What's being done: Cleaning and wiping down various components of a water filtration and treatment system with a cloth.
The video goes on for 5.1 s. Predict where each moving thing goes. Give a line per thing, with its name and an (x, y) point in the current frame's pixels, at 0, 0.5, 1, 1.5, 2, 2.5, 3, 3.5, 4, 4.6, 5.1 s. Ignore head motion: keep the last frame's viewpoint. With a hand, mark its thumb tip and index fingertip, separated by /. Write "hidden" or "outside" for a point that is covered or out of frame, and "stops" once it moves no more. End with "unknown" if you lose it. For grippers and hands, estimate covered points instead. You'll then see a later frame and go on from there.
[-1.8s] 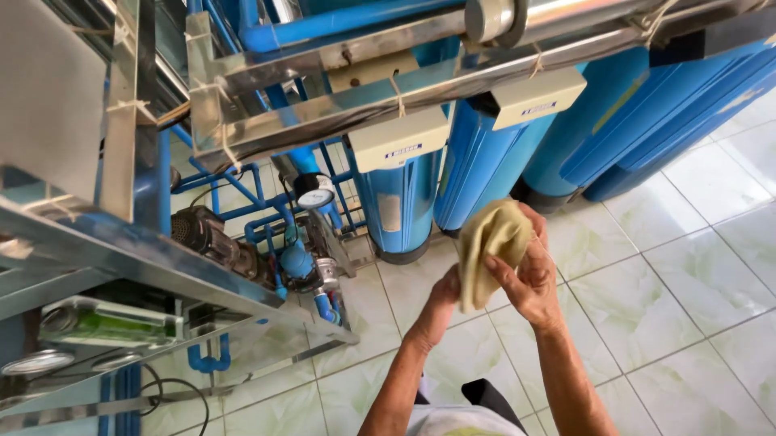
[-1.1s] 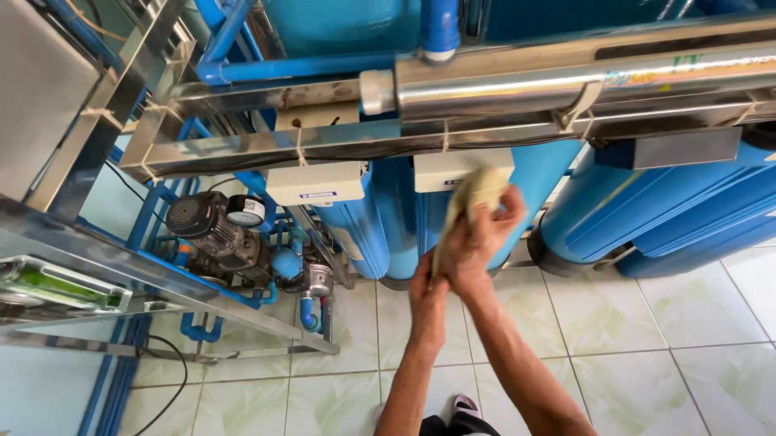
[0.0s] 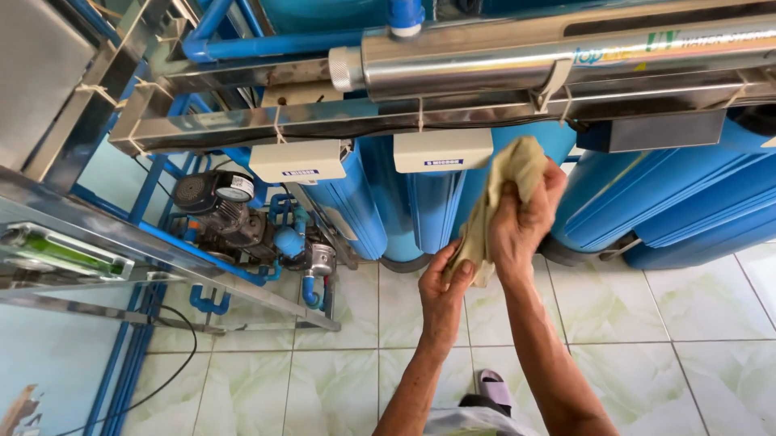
pale yellow cloth: (502, 200) (474, 204) (465, 212) (465, 210) (452, 211) (451, 209) (445, 202) (475, 211) (507, 278) (449, 211) (445, 199)
left hand: (466, 265)/(461, 241) (463, 258)/(453, 241) (461, 257)/(450, 241) (462, 259)/(452, 240) (447, 257)/(438, 240) (432, 223)/(422, 209) (435, 218)/(425, 203) (434, 247)/(431, 225) (494, 261)/(499, 245) (443, 184)/(418, 179) (434, 165)/(404, 164)
right hand: (509, 188)/(511, 163) (479, 195)/(481, 172) (472, 185)/(468, 162) (480, 188)/(474, 162) (474, 210)/(469, 184) (474, 211)/(473, 199) (471, 212)/(466, 201) (493, 214)/(480, 197) (522, 208)/(504, 189) (484, 225)/(457, 225) (480, 220)/(464, 219)

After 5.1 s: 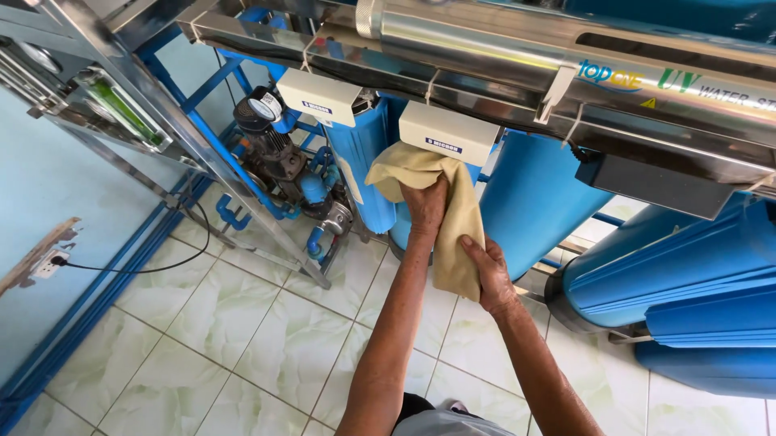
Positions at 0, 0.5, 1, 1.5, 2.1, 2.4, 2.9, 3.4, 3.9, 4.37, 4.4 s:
pale yellow cloth: (446, 203) (442, 195) (444, 202) (441, 201) (465, 199) (457, 210) (449, 210) (452, 210) (450, 207) stops
left hand: (453, 169)/(427, 156) (446, 159)/(418, 150) (444, 159)/(434, 149) (430, 155)/(425, 148) (477, 181)/(462, 176) (445, 175)/(439, 171) (442, 168)/(440, 165) stops
right hand: (465, 237)/(455, 232) (460, 235)/(453, 222) (457, 243)/(449, 232) (456, 238)/(447, 229) (470, 250)/(462, 241) (469, 250)/(462, 239) (464, 250)/(459, 239) stops

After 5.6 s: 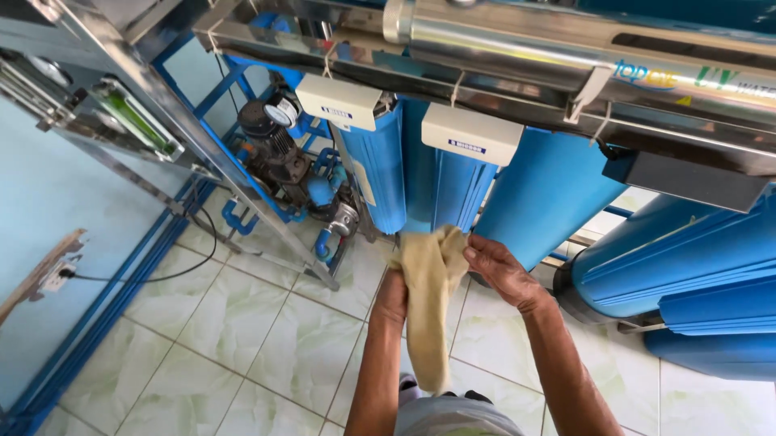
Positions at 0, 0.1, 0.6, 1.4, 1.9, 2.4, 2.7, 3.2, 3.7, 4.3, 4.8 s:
pale yellow cloth: (428, 291) (445, 281) (469, 287) (447, 205) (447, 217) (445, 220) (448, 219) (450, 223) (446, 221) (462, 231) (447, 231)
left hand: (412, 250)/(422, 239) (427, 259)/(434, 245) (461, 271)/(470, 250) (443, 200)/(457, 188) (462, 225)/(449, 203) (467, 218)/(454, 200) (465, 219)/(453, 202) (475, 221)/(462, 201) (475, 220)/(467, 203) (498, 263)/(493, 240) (492, 271)/(482, 246)
right hand: (473, 242)/(453, 238) (484, 236)/(470, 231) (512, 213)/(507, 209) (478, 232)/(464, 222) (470, 242)/(456, 235) (470, 247)/(456, 243) (469, 250)/(459, 237) (477, 249)/(460, 242) (478, 247)/(461, 248) (478, 267)/(480, 256) (479, 260)/(468, 251)

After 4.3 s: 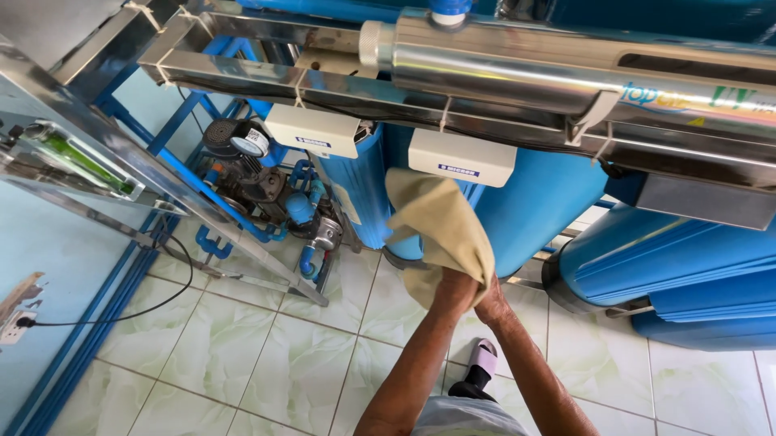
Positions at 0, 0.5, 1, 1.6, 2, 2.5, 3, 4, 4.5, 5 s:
pale yellow cloth: (440, 230) (425, 233) (449, 243) (433, 256) (480, 244) (446, 219) (441, 220) (440, 213) (430, 222) (438, 220)
left hand: (480, 258)/(472, 236) (476, 265)/(462, 241) (475, 265)/(466, 242) (453, 272)/(450, 244) (454, 280)/(468, 253) (432, 240)/(439, 224) (420, 245)/(427, 228) (415, 248)/(425, 235) (412, 244)/(414, 228) (419, 253)/(425, 247)
right hand: (462, 264)/(462, 253) (462, 259)/(450, 251) (466, 271)/(469, 247) (494, 235)/(476, 237) (524, 229)/(506, 206) (459, 210)/(454, 186) (444, 217)/(438, 192) (447, 202)/(436, 171) (433, 226)/(421, 208) (449, 218)/(445, 190)

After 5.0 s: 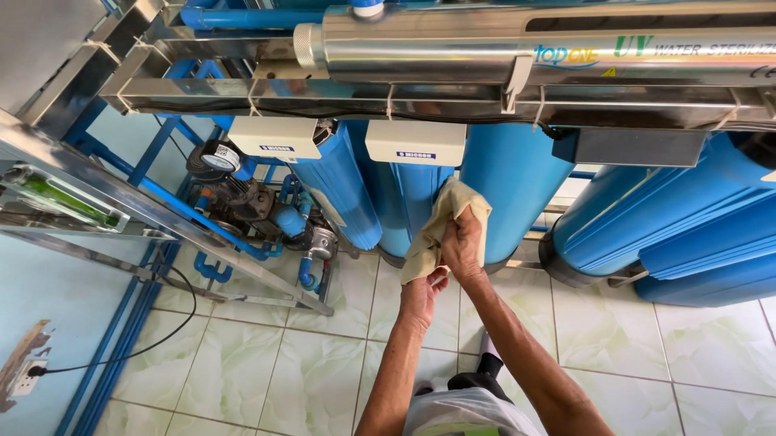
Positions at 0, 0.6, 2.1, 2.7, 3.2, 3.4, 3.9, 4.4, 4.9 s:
pale yellow cloth: (445, 222) (445, 219) (455, 214) (449, 220) (427, 239) (435, 220) (435, 207) (439, 209) (432, 209)
left hand: (427, 256)/(433, 250) (432, 254)/(439, 249) (436, 257)/(442, 255) (432, 258)/(433, 251) (434, 246)/(422, 230) (447, 226)/(444, 210) (443, 210)/(438, 198) (452, 200)/(441, 187) (442, 209)/(438, 200)
right hand: (455, 220)/(451, 192) (455, 205)/(449, 193) (454, 212)/(452, 182) (449, 219)/(449, 192) (476, 227)/(467, 216) (476, 223)/(468, 209) (481, 217)/(472, 202) (476, 216)/(465, 202) (471, 215)/(462, 203)

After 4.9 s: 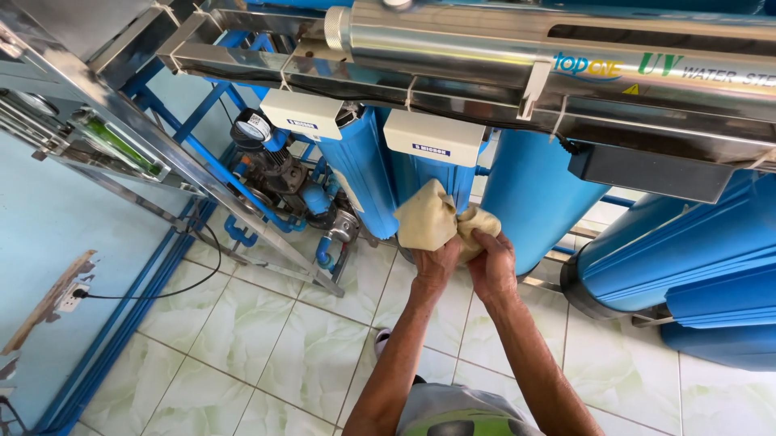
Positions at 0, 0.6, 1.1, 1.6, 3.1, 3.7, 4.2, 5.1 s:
pale yellow cloth: (441, 220) (436, 216) (430, 226) (431, 221) (412, 221) (400, 214) (401, 231) (435, 219)
left hand: (451, 221)/(448, 212) (450, 219)/(445, 204) (449, 224)/(445, 213) (462, 225)/(450, 210) (443, 237)/(435, 226) (385, 223)/(384, 212) (340, 235)/(357, 210) (407, 228)/(412, 217)
right hand: (479, 231)/(472, 217) (477, 231)/(469, 216) (471, 233)/(465, 220) (469, 236)/(463, 223) (452, 241)/(449, 226) (419, 233)/(420, 215) (449, 264)/(455, 231) (440, 217)/(485, 208)

